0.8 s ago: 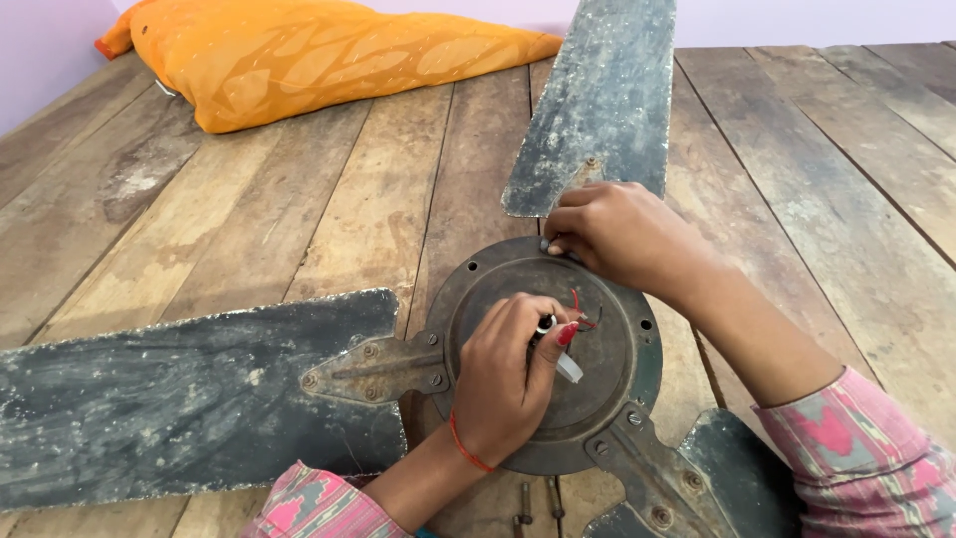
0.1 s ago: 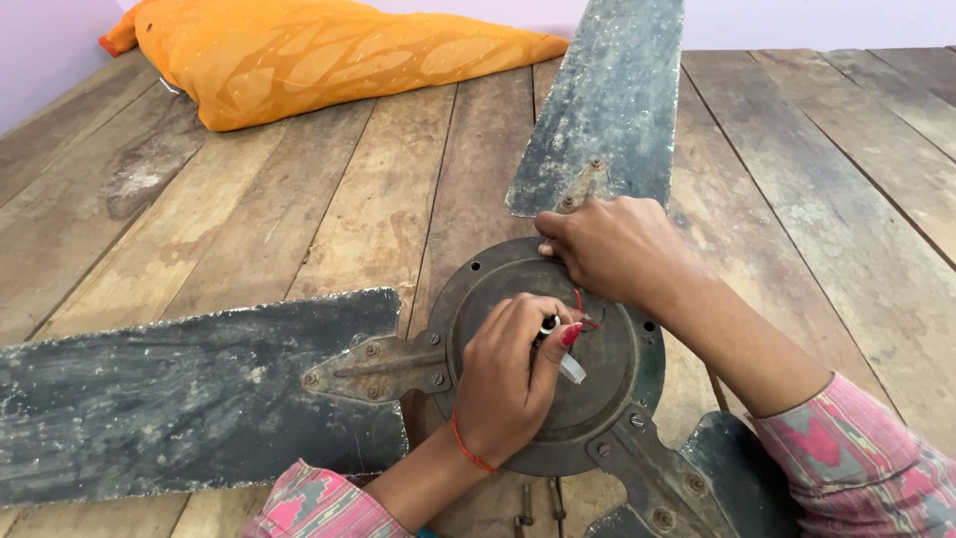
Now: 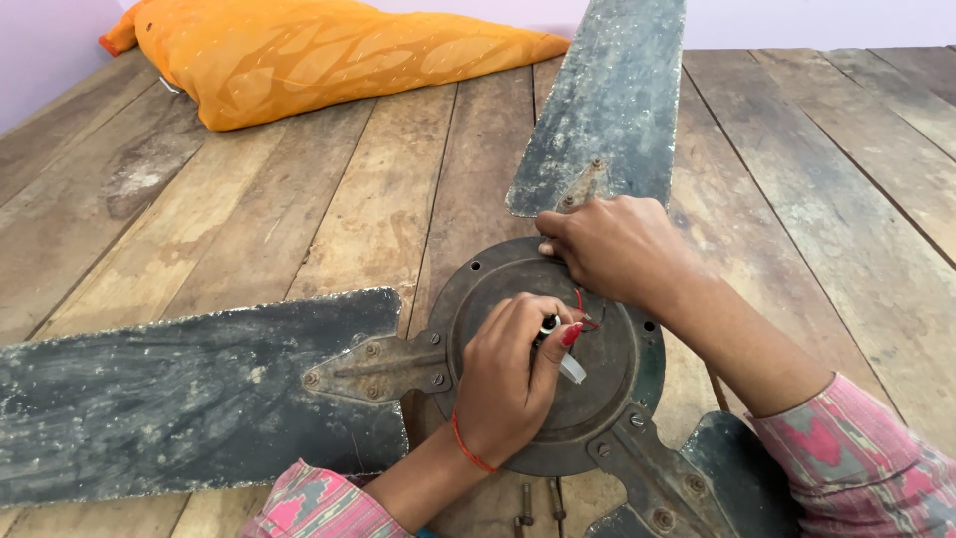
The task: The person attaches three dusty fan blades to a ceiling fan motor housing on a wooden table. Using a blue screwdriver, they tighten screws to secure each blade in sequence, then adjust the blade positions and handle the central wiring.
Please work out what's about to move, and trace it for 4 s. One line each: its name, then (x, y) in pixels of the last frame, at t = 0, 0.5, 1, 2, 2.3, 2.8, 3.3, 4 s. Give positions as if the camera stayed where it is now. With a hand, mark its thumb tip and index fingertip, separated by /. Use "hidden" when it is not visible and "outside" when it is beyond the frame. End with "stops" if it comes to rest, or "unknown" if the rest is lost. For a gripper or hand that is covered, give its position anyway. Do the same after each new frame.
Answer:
right hand: (545, 247)/(560, 236) (573, 236)/(550, 229) (556, 244)/(560, 236) (531, 242)/(575, 252) (526, 249)/(569, 251) (561, 244)/(554, 236) (543, 244)/(565, 238) (559, 243)/(556, 235)

